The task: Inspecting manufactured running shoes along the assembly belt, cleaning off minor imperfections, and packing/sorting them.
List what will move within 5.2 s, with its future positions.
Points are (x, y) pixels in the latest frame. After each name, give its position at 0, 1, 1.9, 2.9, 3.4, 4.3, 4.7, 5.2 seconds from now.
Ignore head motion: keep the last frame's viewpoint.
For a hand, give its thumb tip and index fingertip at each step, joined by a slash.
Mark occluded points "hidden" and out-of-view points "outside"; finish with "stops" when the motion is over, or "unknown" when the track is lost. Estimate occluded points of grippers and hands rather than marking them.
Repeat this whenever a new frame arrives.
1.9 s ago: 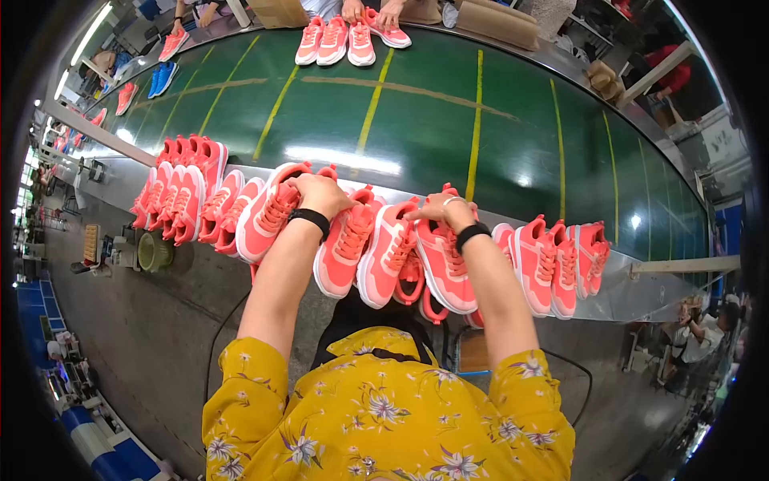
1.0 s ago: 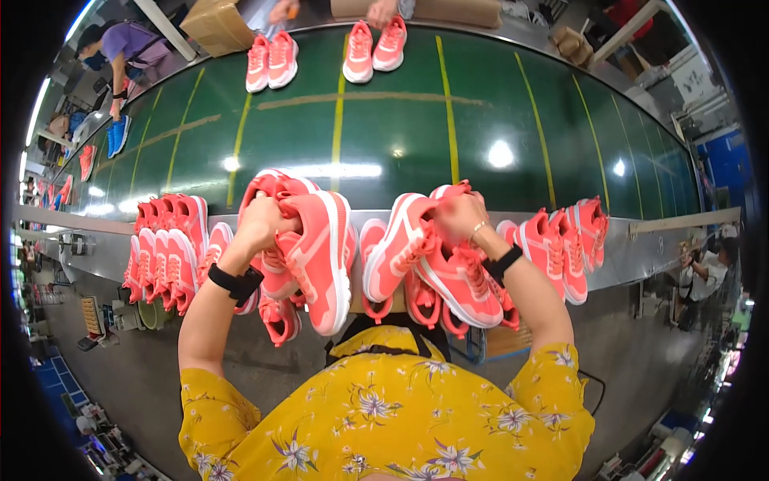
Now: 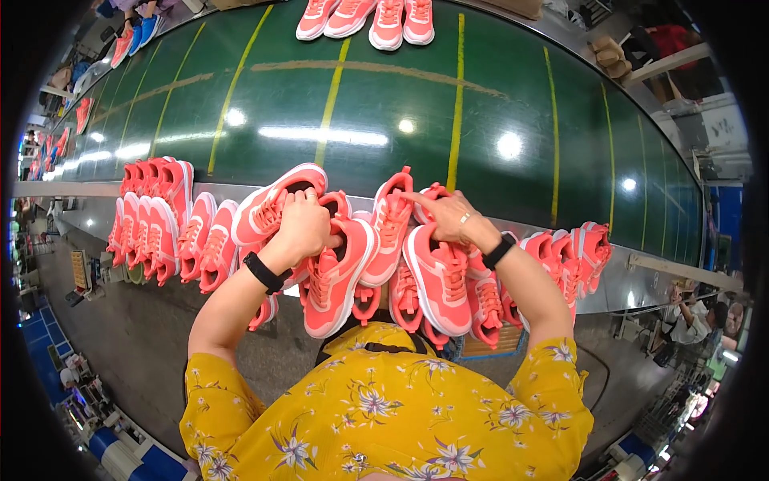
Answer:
bunch of coral running shoes: (310, 243) (411, 77) (426, 29) stops
bunch of coral running shoes: (423, 255) (538, 118) (539, 81) stops
pair of coral running shoes: (590, 256) (590, 256) (590, 256) (590, 256) (614, 298) (599, 247) (595, 256) (602, 254)
pair of coral running shoes: (550, 267) (550, 267) (550, 267) (546, 268) (590, 269) stops
left hand: (334, 243)/(315, 224) (460, 56)/(435, 38) (381, 281)/(382, 275) (379, 355)/(384, 353) (503, 397)/(507, 395) (591, 231)/(597, 227) (589, 237)/(590, 234) (585, 232)/(584, 228)
right hand: (433, 233)/(410, 199) (557, 111)/(550, 92) (595, 224)/(596, 216) (549, 281)/(567, 271) (621, 324)/(631, 326) (619, 282)/(622, 273) (612, 293)/(610, 290) (606, 284)/(621, 268)

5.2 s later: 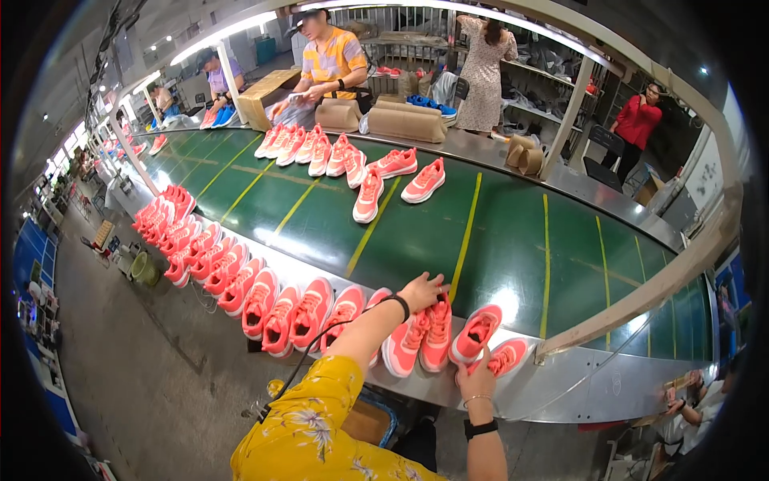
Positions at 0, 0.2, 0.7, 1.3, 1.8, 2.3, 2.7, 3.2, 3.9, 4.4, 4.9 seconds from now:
pair of coral running shoes: (487, 345) (490, 348) (483, 348) (516, 255) (530, 229) stops
pair of coral running shoes: (421, 337) (421, 337) (417, 325) (433, 291) (471, 201) (474, 194) stops
bunch of three coral running shoes: (285, 314) (285, 314) (285, 314) (285, 314) (285, 314) (285, 314) (285, 314) (273, 305) (268, 299) (279, 295) (287, 295)
bunch of three coral running shoes: (350, 325) (350, 325) (350, 325) (350, 325) (350, 325) (350, 325) (350, 325) (358, 320) (352, 325) (370, 322) (371, 324)
left hand: (429, 302)/(432, 301) (424, 308)/(429, 307) (415, 304)/(417, 301) (422, 271)/(425, 268) (475, 180)/(488, 171) (440, 312)/(443, 307) (312, 355)/(310, 347) (288, 355)/(279, 332) (249, 315)/(256, 295) (281, 319)/(273, 313) (279, 315)/(273, 311)
right hand: (465, 366)/(490, 346) (461, 370)/(484, 350) (465, 368)/(473, 355) (532, 235)/(525, 237) (532, 214)/(540, 207) (479, 260)/(479, 250) (404, 342)/(393, 335) (359, 364)/(349, 341) (339, 361)/(334, 336) (335, 347)/(331, 330) (334, 344)/(334, 332)

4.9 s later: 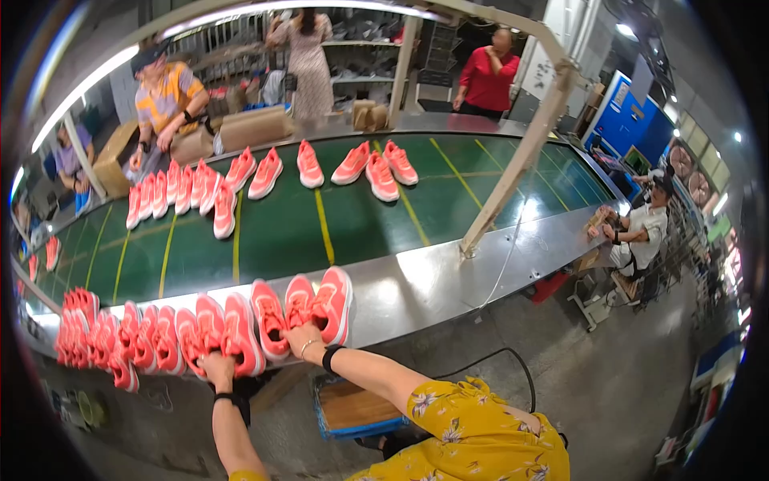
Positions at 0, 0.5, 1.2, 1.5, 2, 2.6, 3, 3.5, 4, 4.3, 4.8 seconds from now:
bunch of three coral running shoes: (219, 337) (313, 406) (533, 283) (526, 222) (518, 169) (505, 155) (509, 150) (509, 150) (496, 167) (494, 156) (498, 153)
bunch of three coral running shoes: (302, 313) (434, 377) (588, 289) (586, 226) (560, 181) (548, 173) (539, 171) (462, 159) (448, 159) stops
left hand: (225, 359)/(218, 361) (315, 435)/(313, 425) (515, 301)/(514, 299) (511, 238)/(511, 235) (505, 177)/(502, 176) (492, 150)/(493, 149) (499, 164)/(495, 160) (479, 162)/(465, 151) (477, 169)/(476, 159) (501, 179)/(492, 165) (481, 157)/(472, 149)
right hand: (288, 344)/(280, 335) (475, 387)/(454, 379) (595, 293)/(589, 289) (594, 235)/(590, 230) (567, 182)/(563, 179) (554, 175)/(551, 173) (546, 165)/(539, 166) (473, 139)/(473, 140) (513, 173)/(526, 171) (508, 177)/(504, 167) (499, 174)/(496, 166)

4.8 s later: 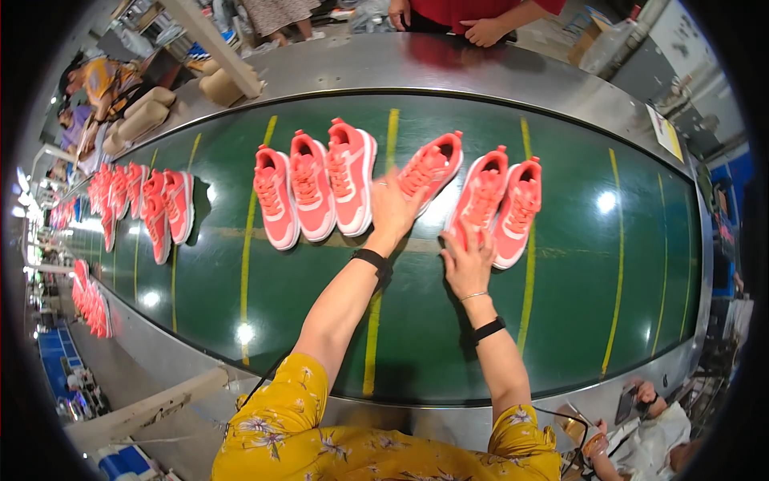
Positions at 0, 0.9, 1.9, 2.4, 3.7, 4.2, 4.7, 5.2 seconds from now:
bunch of three coral running shoes: (477, 196) (463, 174) stops
pair of coral running shoes: hidden hidden (101, 327) (101, 327) (104, 311) (99, 305) (103, 306) (107, 305)
left hand: (420, 191)/(396, 164) (363, 337)/(366, 331) outside (192, 462)/(193, 459) (100, 329)/(96, 326) (92, 319)/(86, 309) (91, 318)/(87, 310) (94, 317)/(94, 311)
right hand: (445, 254)/(446, 234) (352, 389)/(346, 383) outside (184, 440)/(185, 435) (103, 328)/(102, 323) (99, 320)/(95, 313) (101, 318)/(99, 308) (103, 315)/(103, 310)

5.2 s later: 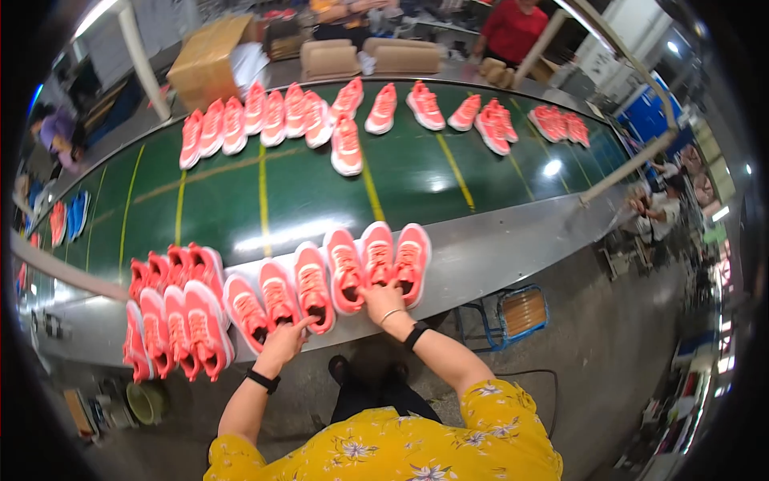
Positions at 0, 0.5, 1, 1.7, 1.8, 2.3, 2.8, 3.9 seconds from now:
pair of coral running shoes: (263, 305) (351, 396) (539, 374) (620, 282) (625, 272) (622, 200) (601, 191) (596, 145)
pair of coral running shoes: (329, 279) (411, 338) (564, 367) (627, 304) (630, 290) (629, 206) (609, 194) (609, 194)
pair of coral running shoes: (394, 261) (473, 334) (572, 402) (627, 341) (631, 325) (643, 218) (625, 199) (614, 158)
left hand: (306, 339)/(313, 319) (374, 379)/(376, 365) (552, 379)/(551, 369) (628, 293)/(624, 288) (631, 282)/(627, 278) (628, 216)/(627, 210) (610, 205)/(608, 200) (600, 137)/(596, 136)
right hand: (370, 299)/(361, 292) (456, 365)/(453, 348) (569, 395)/(568, 386) (627, 334)/(624, 331) (631, 319)/(629, 316) (638, 223)/(636, 218) (626, 213)/(623, 204) (613, 152)/(613, 153)

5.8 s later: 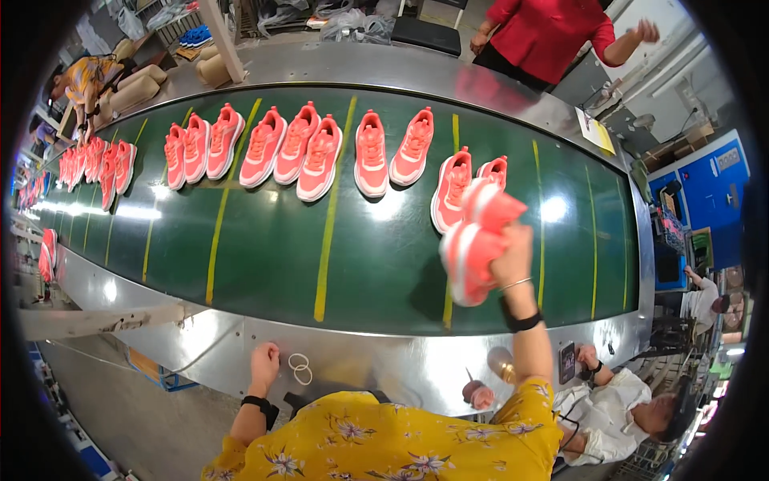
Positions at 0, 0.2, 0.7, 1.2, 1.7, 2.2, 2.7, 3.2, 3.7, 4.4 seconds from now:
pair of coral running shoes: (478, 240) (531, 207) (535, 190) (533, 203) (533, 203) (533, 203) hidden hidden hidden hidden
left hand: (276, 351)/(275, 349) (276, 359)/(273, 357) (284, 367)/(279, 361) (278, 425)/(274, 416) (212, 473)/(211, 466) outside (140, 465)/(143, 464) (81, 375)/(83, 374) (44, 280)/(39, 280) (45, 268)/(44, 262)
right hand: (489, 249)/(488, 231) (544, 200)/(547, 187) (509, 207)/(517, 199) (298, 416)/(293, 416) (235, 435)/(237, 430) (164, 421)/(167, 418) (156, 410)/(160, 410) (108, 359)/(111, 358) (49, 291)/(45, 285) (51, 280)/(50, 277)

